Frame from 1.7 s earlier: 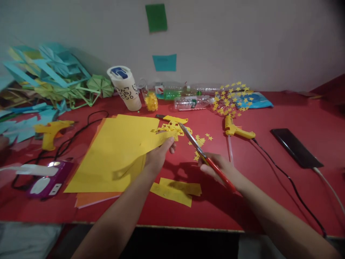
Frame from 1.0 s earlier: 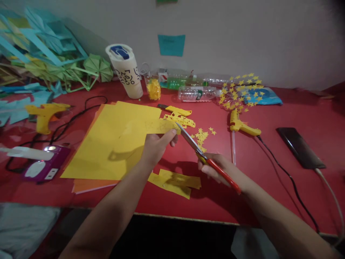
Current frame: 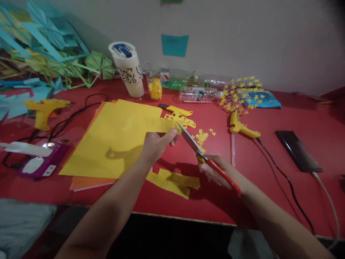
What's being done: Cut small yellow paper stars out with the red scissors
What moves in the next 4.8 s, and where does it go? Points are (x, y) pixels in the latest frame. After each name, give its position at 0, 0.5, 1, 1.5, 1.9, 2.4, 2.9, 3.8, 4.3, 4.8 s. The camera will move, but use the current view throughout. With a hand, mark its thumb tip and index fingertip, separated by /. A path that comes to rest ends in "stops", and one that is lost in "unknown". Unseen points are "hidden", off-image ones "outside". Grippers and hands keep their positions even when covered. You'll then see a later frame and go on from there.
red-handled scissors: (204, 158) (204, 158) (204, 157) (204, 157) (204, 157) (203, 158) (205, 159) (202, 159) (196, 161) (196, 161)
yellow paper strip with star cutouts: (162, 125) (161, 125) (161, 125) (161, 125) (160, 130) (156, 145) (154, 139) (157, 145) (160, 150) (161, 151)
left hand: (175, 130)/(173, 141) (175, 130)/(173, 141) (175, 130)/(173, 143) (174, 130)/(173, 143) (173, 127)/(174, 144) (176, 127)/(178, 145) (173, 130)/(170, 146) (177, 127)/(179, 145) (175, 130)/(179, 144) (177, 131)/(183, 142)
right hand: (196, 166)/(207, 173) (196, 166)/(208, 173) (195, 166)/(207, 173) (196, 165)/(207, 173) (198, 165)/(204, 172) (200, 165)/(202, 174) (201, 168)/(208, 175) (200, 165)/(200, 176) (193, 169)/(192, 178) (192, 168)/(194, 179)

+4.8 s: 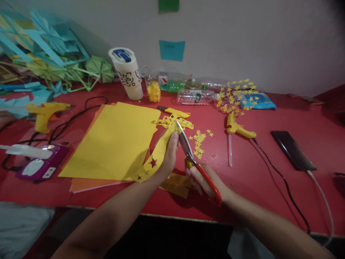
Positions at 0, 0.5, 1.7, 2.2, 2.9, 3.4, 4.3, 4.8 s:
yellow paper strip with star cutouts: (160, 151) (159, 150) (157, 107) (161, 103) (167, 105) stops
left hand: (175, 132)/(181, 143) (175, 131)/(178, 146) (164, 123)/(164, 130) (167, 123)/(169, 129) (168, 125)/(168, 132) stops
right hand: (189, 167)/(192, 179) (189, 166)/(193, 179) (186, 167)/(199, 176) (188, 167)/(200, 175) (192, 167)/(201, 175) (193, 169)/(201, 175) (192, 166)/(203, 175) (192, 166)/(204, 175)

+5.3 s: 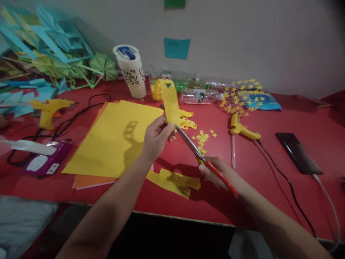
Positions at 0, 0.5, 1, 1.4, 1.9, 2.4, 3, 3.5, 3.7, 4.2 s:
yellow paper strip with star cutouts: (171, 103) (164, 111) (160, 117) (161, 117) (160, 116) (163, 114) (176, 112) (181, 115) (182, 116) (189, 118)
left hand: (173, 125)/(172, 131) (175, 125)/(176, 128) (178, 128)/(180, 135) (178, 128)/(180, 134) (178, 128)/(179, 137) (177, 128)/(178, 134) (170, 123)/(168, 129) (172, 126)/(168, 131) (172, 125)/(169, 130) (173, 124)/(173, 130)

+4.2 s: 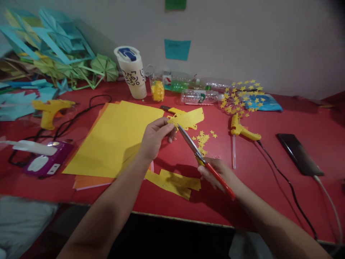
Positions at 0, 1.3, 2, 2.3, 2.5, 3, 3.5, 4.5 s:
yellow paper strip with star cutouts: (189, 119) (188, 121) (187, 123) (184, 119) (180, 117) (181, 118) (181, 118) (196, 122)
left hand: (173, 125)/(173, 131) (174, 127)/(175, 133) (173, 127)/(174, 133) (174, 127)/(171, 131) (175, 128)/(171, 133) (179, 130)/(174, 136) (179, 131)/(175, 137) (172, 124)/(171, 129)

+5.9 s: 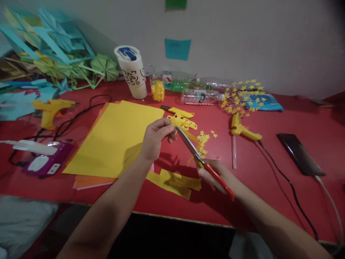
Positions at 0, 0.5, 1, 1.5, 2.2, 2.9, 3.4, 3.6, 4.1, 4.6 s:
yellow paper strip with star cutouts: (191, 137) (191, 138) (192, 138) (191, 141) (192, 140) (195, 126) (195, 126) (195, 126) (194, 126) (199, 137)
left hand: (173, 126)/(170, 133) (174, 127)/(173, 133) (175, 127)/(171, 134) (174, 128)/(172, 134) (175, 128)/(172, 135) (178, 132)/(177, 142) (178, 133)/(177, 142) (178, 132)/(177, 142) (178, 132)/(177, 142) (175, 128)/(177, 136)
right hand: (194, 171)/(205, 177) (196, 171)/(204, 177) (195, 168)/(206, 177) (195, 168)/(207, 177) (195, 170)/(208, 177) (201, 170)/(206, 177) (198, 167)/(207, 179) (198, 167)/(207, 178) stops

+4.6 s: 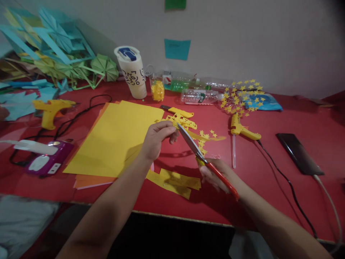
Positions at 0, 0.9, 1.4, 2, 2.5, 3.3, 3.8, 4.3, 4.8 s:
yellow paper strip with star cutouts: (198, 137) (178, 136) (178, 137) (178, 138) (178, 138) (182, 131) (188, 152) (184, 151) (181, 150)
left hand: (175, 128)/(176, 136) (173, 125)/(174, 131) (174, 127)/(174, 133) (174, 128)/(175, 134) (174, 128)/(175, 134) (176, 129)/(172, 134) (175, 132)/(171, 137) (177, 131)/(172, 136) (175, 130)/(169, 135)

